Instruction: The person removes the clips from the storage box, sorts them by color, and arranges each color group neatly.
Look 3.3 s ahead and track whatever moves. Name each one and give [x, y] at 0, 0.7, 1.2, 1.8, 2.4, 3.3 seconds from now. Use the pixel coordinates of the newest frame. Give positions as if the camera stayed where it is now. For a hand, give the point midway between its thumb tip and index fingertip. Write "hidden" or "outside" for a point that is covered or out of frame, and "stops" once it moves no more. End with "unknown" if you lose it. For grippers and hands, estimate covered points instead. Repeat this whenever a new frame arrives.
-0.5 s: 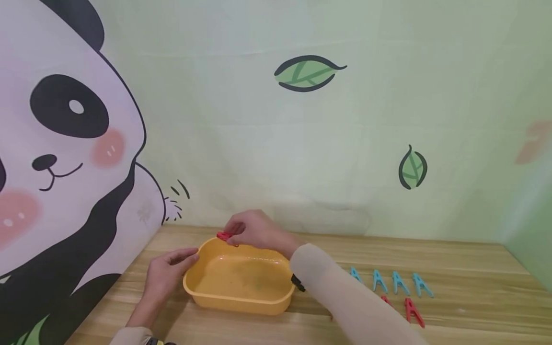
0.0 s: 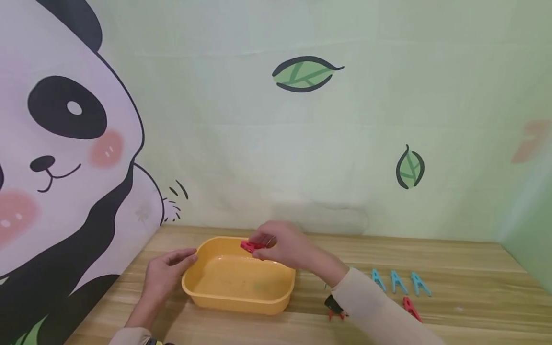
red plastic clip: [250, 247] [329, 267] [379, 272] [417, 290] [429, 307] [432, 309]
right hand: [251, 245] [321, 262] [366, 268] [401, 280] [409, 293] [411, 296]

